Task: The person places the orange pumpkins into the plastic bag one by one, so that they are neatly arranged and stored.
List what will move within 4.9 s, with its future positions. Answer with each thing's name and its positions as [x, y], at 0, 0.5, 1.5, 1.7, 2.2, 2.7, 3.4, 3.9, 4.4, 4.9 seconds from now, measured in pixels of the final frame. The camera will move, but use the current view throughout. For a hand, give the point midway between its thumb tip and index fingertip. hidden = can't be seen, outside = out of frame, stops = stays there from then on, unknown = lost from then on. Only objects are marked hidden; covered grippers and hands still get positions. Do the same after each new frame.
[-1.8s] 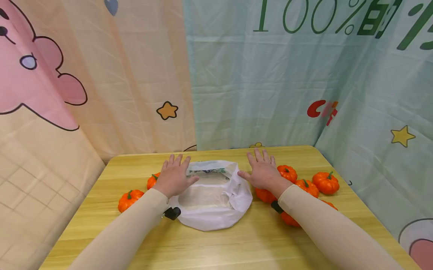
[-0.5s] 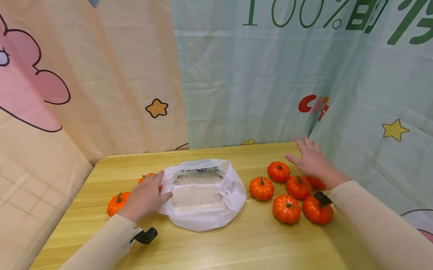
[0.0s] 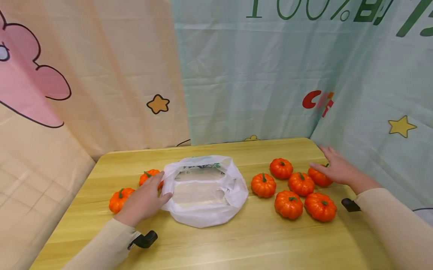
small orange pumpkin: [319, 177] [319, 177] [320, 173] [320, 171] [312, 159] [303, 149] [252, 151] [223, 161] [200, 170] [190, 176]
right hand: [316, 155] [320, 164] [322, 172] [321, 171] [313, 158] [301, 147] [251, 150] [221, 160] [199, 170] [189, 175]

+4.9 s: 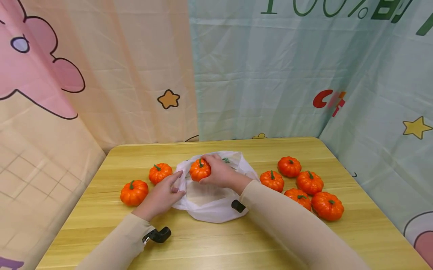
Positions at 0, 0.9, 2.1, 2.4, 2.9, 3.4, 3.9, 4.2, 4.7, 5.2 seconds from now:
right hand: [198, 170] [193, 175] [194, 176] [194, 176] [201, 170] [225, 156] [258, 147] [273, 147] [295, 155] [311, 168]

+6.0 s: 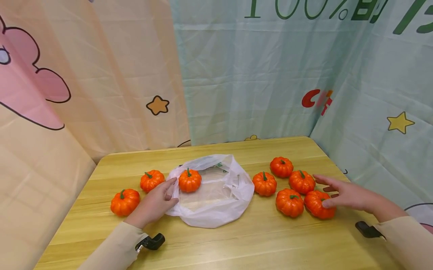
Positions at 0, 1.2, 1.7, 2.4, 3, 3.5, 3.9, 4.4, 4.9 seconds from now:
small orange pumpkin: [319, 205] [320, 205] [320, 205] [319, 195] [303, 182] [274, 172] [252, 167] [225, 168] [212, 175]
right hand: [318, 190] [321, 202] [321, 202] [321, 192] [304, 179] [275, 171] [252, 166] [224, 167] [210, 173]

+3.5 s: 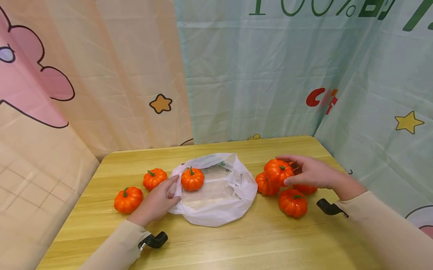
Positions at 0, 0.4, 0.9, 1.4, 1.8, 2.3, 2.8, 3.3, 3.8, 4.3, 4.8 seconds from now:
small orange pumpkin: [279, 173] [256, 167] [229, 168] [215, 174] stops
right hand: [279, 171] [255, 165] [227, 166] [213, 172] stops

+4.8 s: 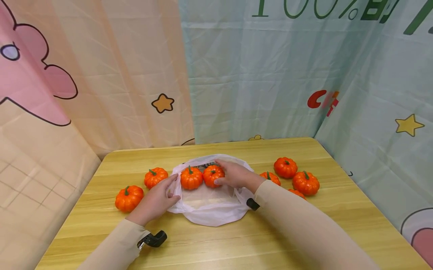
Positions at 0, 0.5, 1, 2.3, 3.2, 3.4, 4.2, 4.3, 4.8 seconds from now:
right hand: [213, 172] [222, 170] [241, 170] [284, 162] [299, 173] [301, 175] [304, 181] stops

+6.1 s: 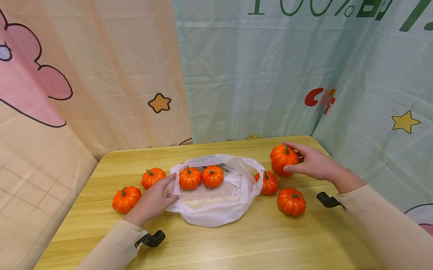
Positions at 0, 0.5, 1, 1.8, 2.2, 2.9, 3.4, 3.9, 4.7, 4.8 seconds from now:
small orange pumpkin: [284, 157] [261, 154] [234, 159] [231, 171] [232, 175] stops
right hand: [282, 156] [259, 152] [231, 157] [227, 169] [229, 174] [231, 174] [232, 174] [234, 173] stops

